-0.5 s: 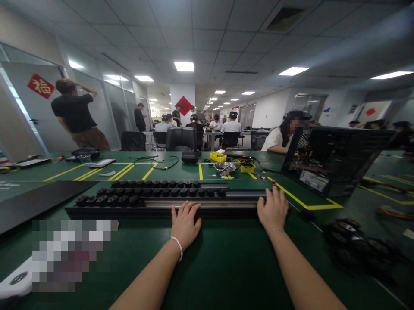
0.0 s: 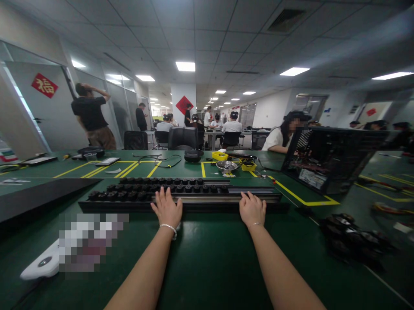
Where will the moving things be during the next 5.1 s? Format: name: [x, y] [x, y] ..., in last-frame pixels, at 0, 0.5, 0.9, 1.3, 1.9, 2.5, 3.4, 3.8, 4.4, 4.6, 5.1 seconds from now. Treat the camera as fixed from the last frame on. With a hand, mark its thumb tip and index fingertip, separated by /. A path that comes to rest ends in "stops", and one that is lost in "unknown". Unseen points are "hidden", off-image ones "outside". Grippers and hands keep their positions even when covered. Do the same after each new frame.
black round knob piece: [142, 195] hidden hidden hidden [150, 197] stops
left hand: [177, 198]/[167, 189] [150, 198]/[141, 191] [152, 198]/[142, 190] [152, 198]/[145, 191] [152, 199]/[147, 191] [152, 198]/[143, 192] [153, 199]/[146, 193] stops

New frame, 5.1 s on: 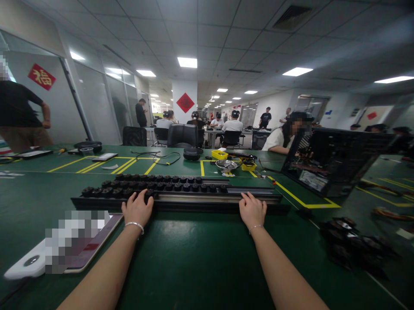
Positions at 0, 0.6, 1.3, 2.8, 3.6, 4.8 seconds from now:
black round knob piece: [149, 195] [151, 195] [153, 194] [157, 195] [158, 195] [160, 195]
left hand: [150, 196]/[146, 191] [150, 197]/[148, 190] [150, 197]/[149, 191] [151, 198]/[154, 191] stops

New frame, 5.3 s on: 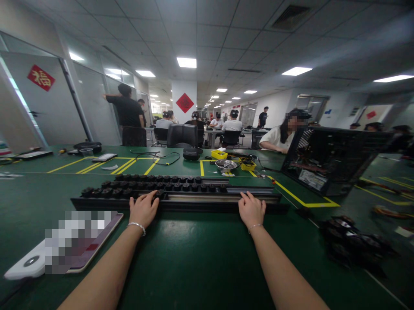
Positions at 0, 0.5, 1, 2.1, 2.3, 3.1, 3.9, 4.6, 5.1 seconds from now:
black round knob piece: [160, 195] [161, 195] [163, 195] [166, 195] [166, 195] [167, 195] [170, 195] stops
left hand: [157, 198]/[157, 192] [158, 199]/[157, 192] [160, 199]/[158, 192] [164, 201]/[162, 192] [164, 201]/[162, 192] [167, 202]/[164, 192] [169, 203]/[165, 191] [170, 204]/[166, 192] [170, 205]/[168, 194]

